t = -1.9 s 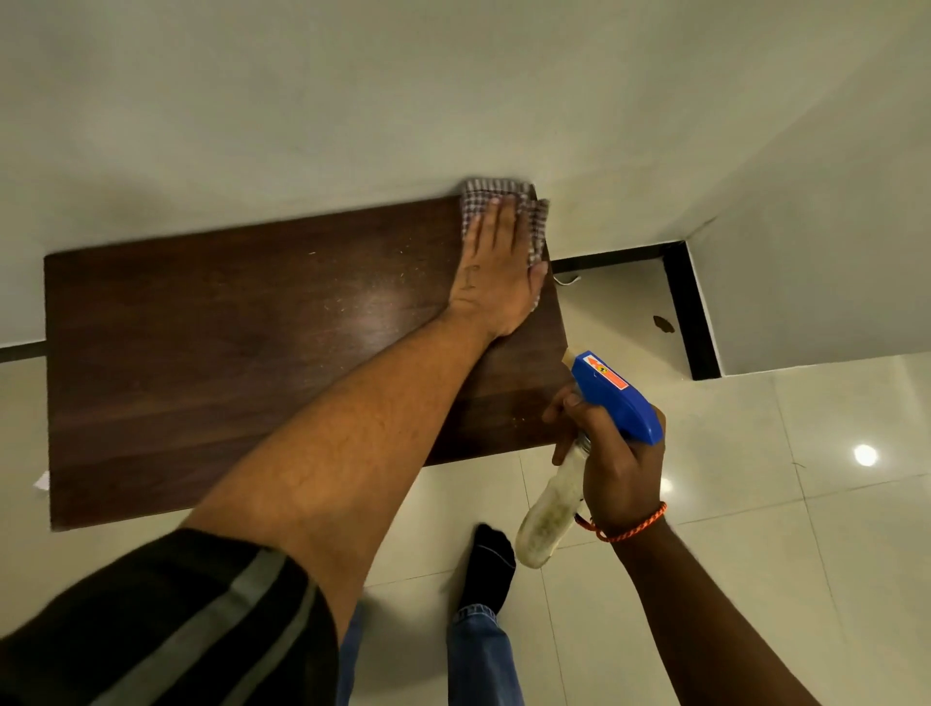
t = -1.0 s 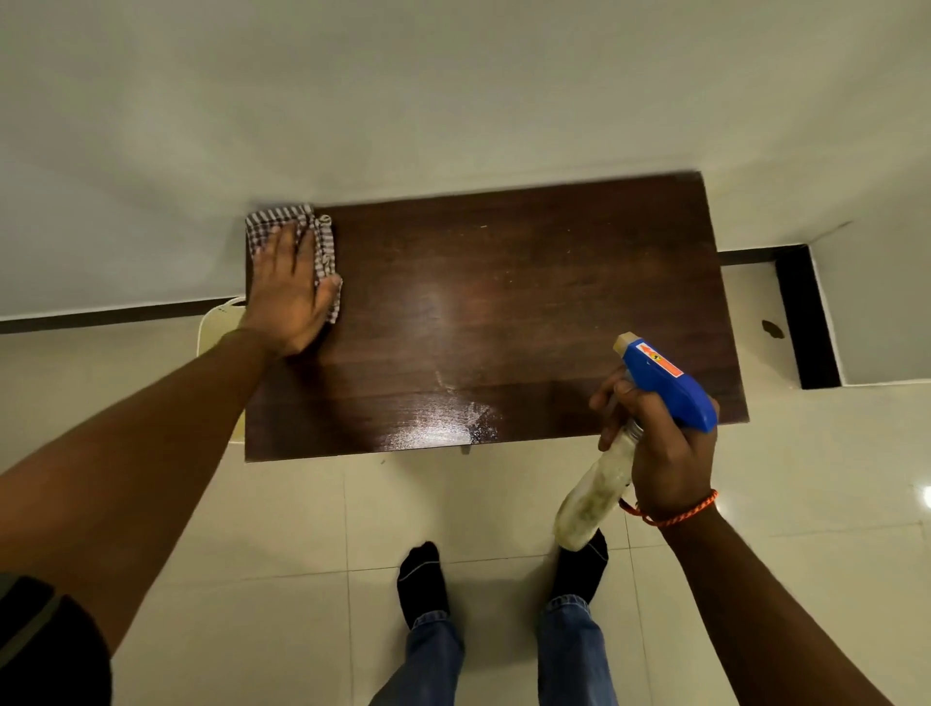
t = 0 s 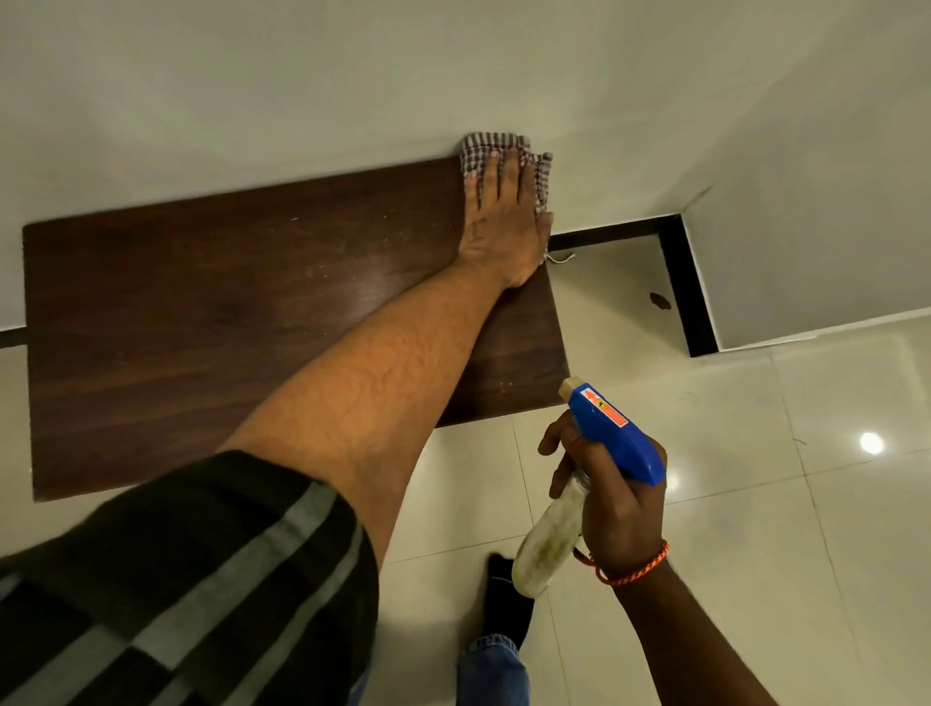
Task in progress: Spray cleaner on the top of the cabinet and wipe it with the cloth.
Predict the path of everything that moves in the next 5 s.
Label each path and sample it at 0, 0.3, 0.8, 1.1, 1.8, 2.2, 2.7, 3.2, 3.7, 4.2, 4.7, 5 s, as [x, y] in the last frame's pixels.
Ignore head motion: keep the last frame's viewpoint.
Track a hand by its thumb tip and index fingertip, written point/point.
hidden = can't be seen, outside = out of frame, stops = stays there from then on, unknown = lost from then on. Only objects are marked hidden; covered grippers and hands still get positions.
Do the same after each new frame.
checkered cloth: [506, 167] [518, 194] [483, 354] [347, 379] [49, 383] [59, 249] [188, 220] [455, 168] [518, 187] [520, 374] [333, 481] [154, 517]
spray bottle with blue head: [580, 485] [598, 449] [528, 477] [403, 505] [258, 510] [295, 466] [398, 457] [505, 460] [548, 482] [552, 520] [528, 559] [477, 601]
left hand: [543, 215]/[519, 168] [555, 257]/[533, 207] [510, 416]/[494, 353] [360, 444]/[347, 384] [99, 411]/[74, 363] [114, 267]/[76, 228] [249, 234]/[205, 200] [509, 206]/[470, 167] [565, 275]/[540, 187] [493, 436]/[535, 369] [304, 509]/[334, 444] [88, 546]/[153, 474]
right hand: [580, 431]/[554, 431] [587, 395]/[567, 402] [536, 419]/[509, 420] [406, 446]/[376, 435] [258, 452]/[237, 453] [289, 410]/[277, 416] [403, 405]/[378, 402] [503, 415]/[478, 409] [551, 431]/[529, 434] [563, 463]/[535, 464] [532, 495]/[507, 493] [495, 533]/[467, 534]

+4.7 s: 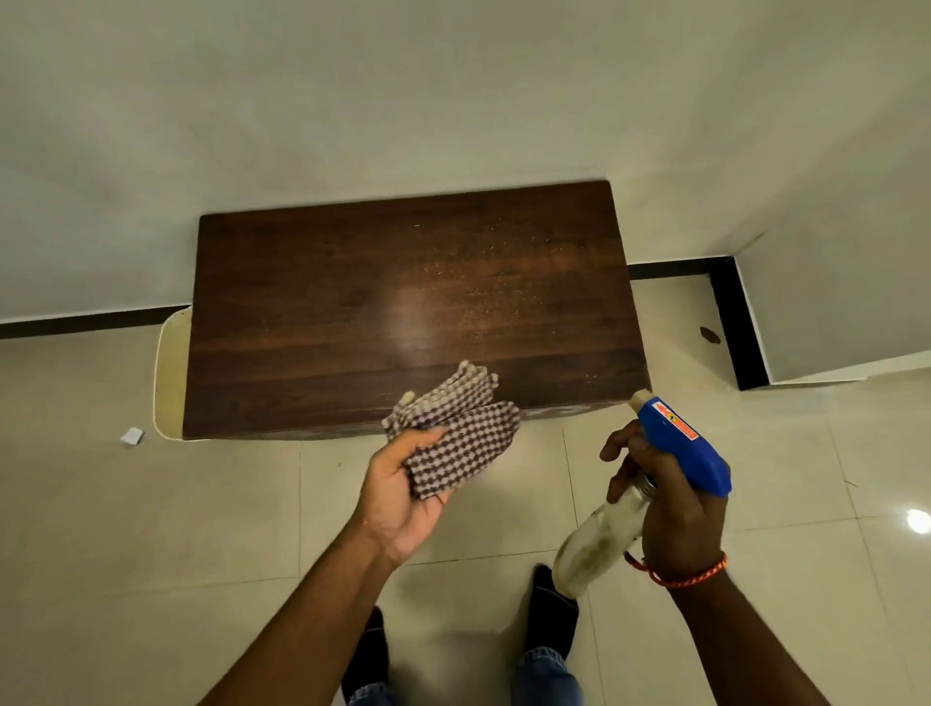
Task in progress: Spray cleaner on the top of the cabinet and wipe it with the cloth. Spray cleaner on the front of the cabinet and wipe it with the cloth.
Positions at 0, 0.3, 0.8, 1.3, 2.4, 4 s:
checkered cloth: [454, 431] [314, 440] [335, 395] [400, 485] [420, 491] [445, 495]
spray bottle with blue head: [640, 492] [599, 518] [554, 495] [595, 539] [604, 529] [622, 556]
left hand: [443, 441]/[447, 406] [274, 450]/[309, 409] [334, 418]/[327, 373] [397, 510]/[383, 459] [421, 510]/[410, 467] [491, 495]/[458, 470]
right hand: [645, 440]/[622, 438] [616, 464]/[593, 462] [565, 463]/[544, 467] [614, 511]/[599, 505] [624, 491]/[611, 501] [616, 516]/[607, 516]

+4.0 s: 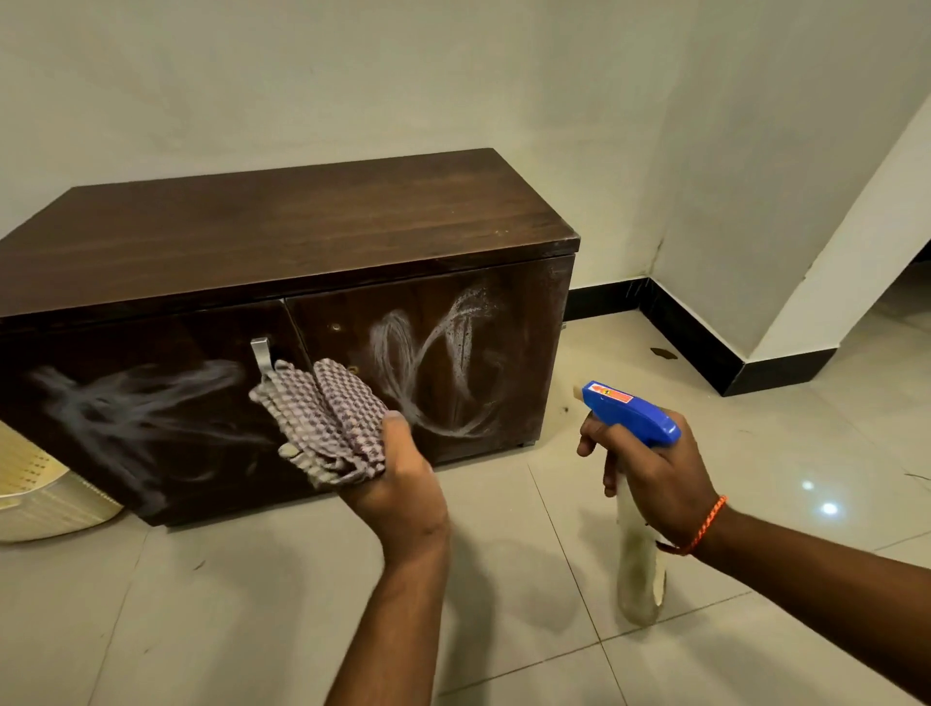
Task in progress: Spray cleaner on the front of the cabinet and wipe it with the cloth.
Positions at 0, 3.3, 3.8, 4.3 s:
checkered cloth: [323, 422] hidden hidden [524, 386]
spray bottle with blue head: [634, 495] hidden hidden [582, 485]

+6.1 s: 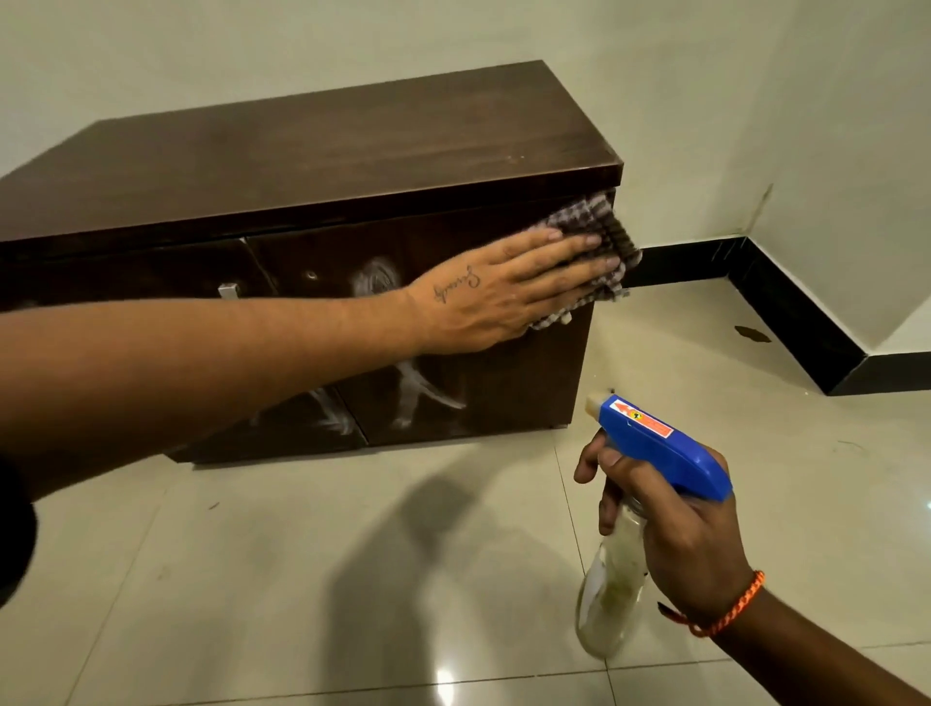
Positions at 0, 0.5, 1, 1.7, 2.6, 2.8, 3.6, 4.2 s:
checkered cloth: hidden hidden [580, 261] [239, 477] [223, 479] [235, 482] [282, 460] [304, 277]
spray bottle with blue head: hidden hidden [585, 512] [429, 463] [460, 539] [482, 557] [454, 502] [549, 518]

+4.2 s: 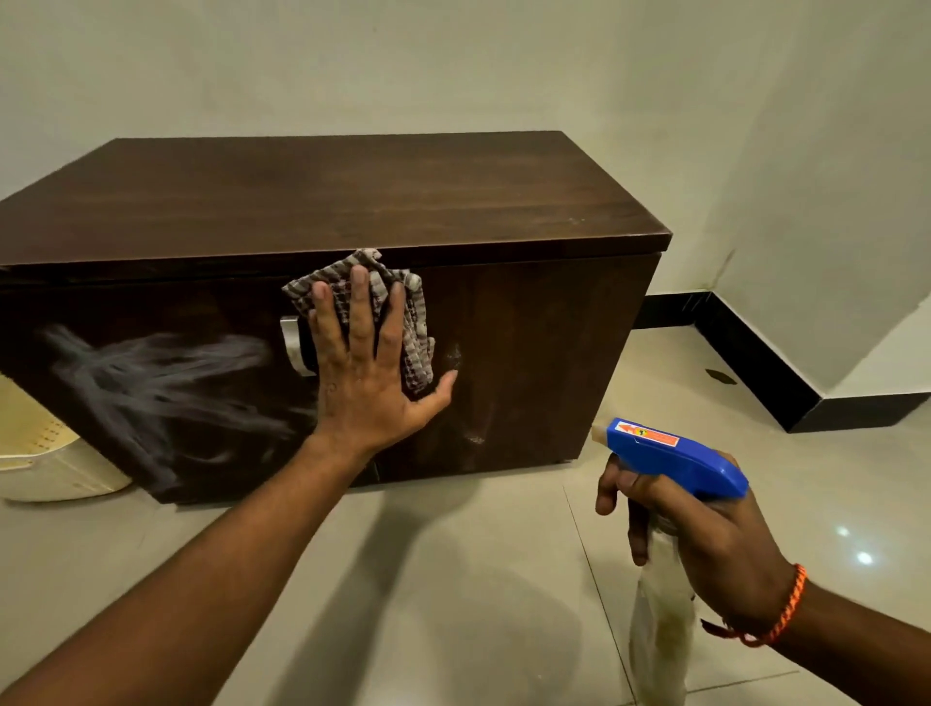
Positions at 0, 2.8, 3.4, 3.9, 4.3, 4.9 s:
checkered cloth: [367, 313] [463, 334] [463, 464] [461, 271] [608, 290] [536, 453]
spray bottle with blue head: [665, 546] [635, 517] [618, 509] [646, 530] [675, 523] [666, 518]
left hand: [447, 363]/[388, 279] [409, 374]/[472, 360] [410, 486]/[466, 488] [409, 315]/[478, 298] [573, 337]/[636, 309] [492, 475]/[548, 476]
right hand: [631, 473]/[602, 485] [614, 440]/[583, 453] [601, 441]/[577, 456] [628, 448]/[595, 464] [663, 448]/[629, 456] [647, 458]/[623, 473]

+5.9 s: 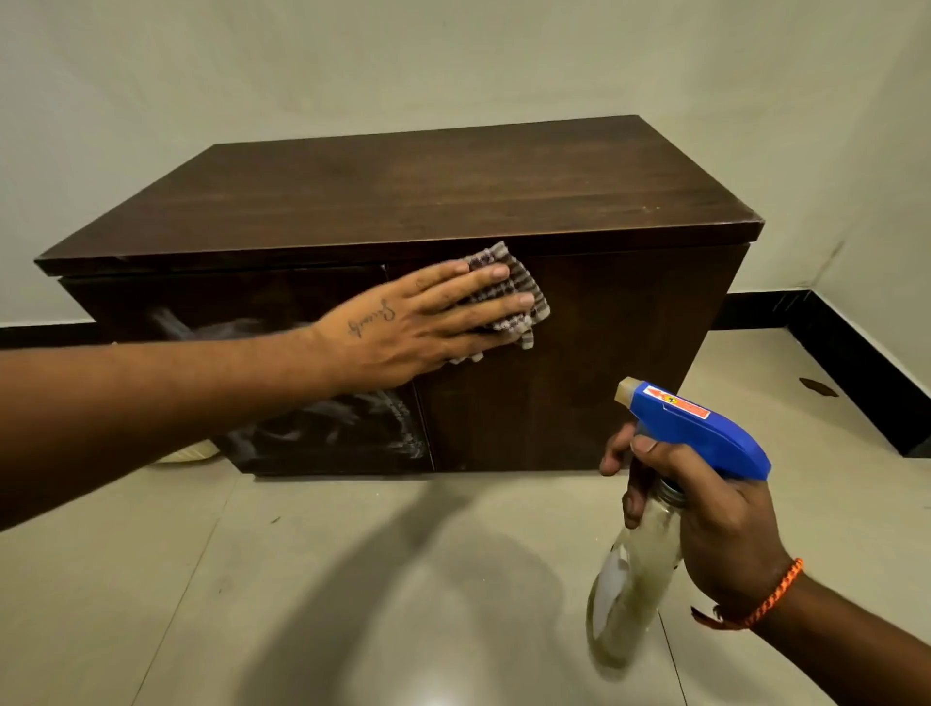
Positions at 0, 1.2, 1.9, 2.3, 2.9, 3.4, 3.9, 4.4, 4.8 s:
checkered cloth: [499, 296] [482, 466] [111, 493] [31, 562] outside outside [27, 592] [39, 588] [29, 561]
spray bottle with blue head: [659, 517] [585, 510] [372, 510] [390, 507] [337, 518] [354, 546] [469, 566] [402, 581] [358, 569]
left hand: [451, 346]/[517, 329] [452, 506]/[497, 463] [1, 453]/[135, 453] outside/[43, 525] outside outside outside/[35, 549] outside/[52, 541] outside/[33, 512]
right hand: [645, 440]/[617, 455] [547, 450]/[536, 450] [374, 401]/[336, 426] [399, 403]/[365, 420] [335, 423]/[304, 448] [343, 463]/[323, 492] [452, 487]/[439, 505] [380, 518]/[365, 545] [337, 501]/[313, 529]

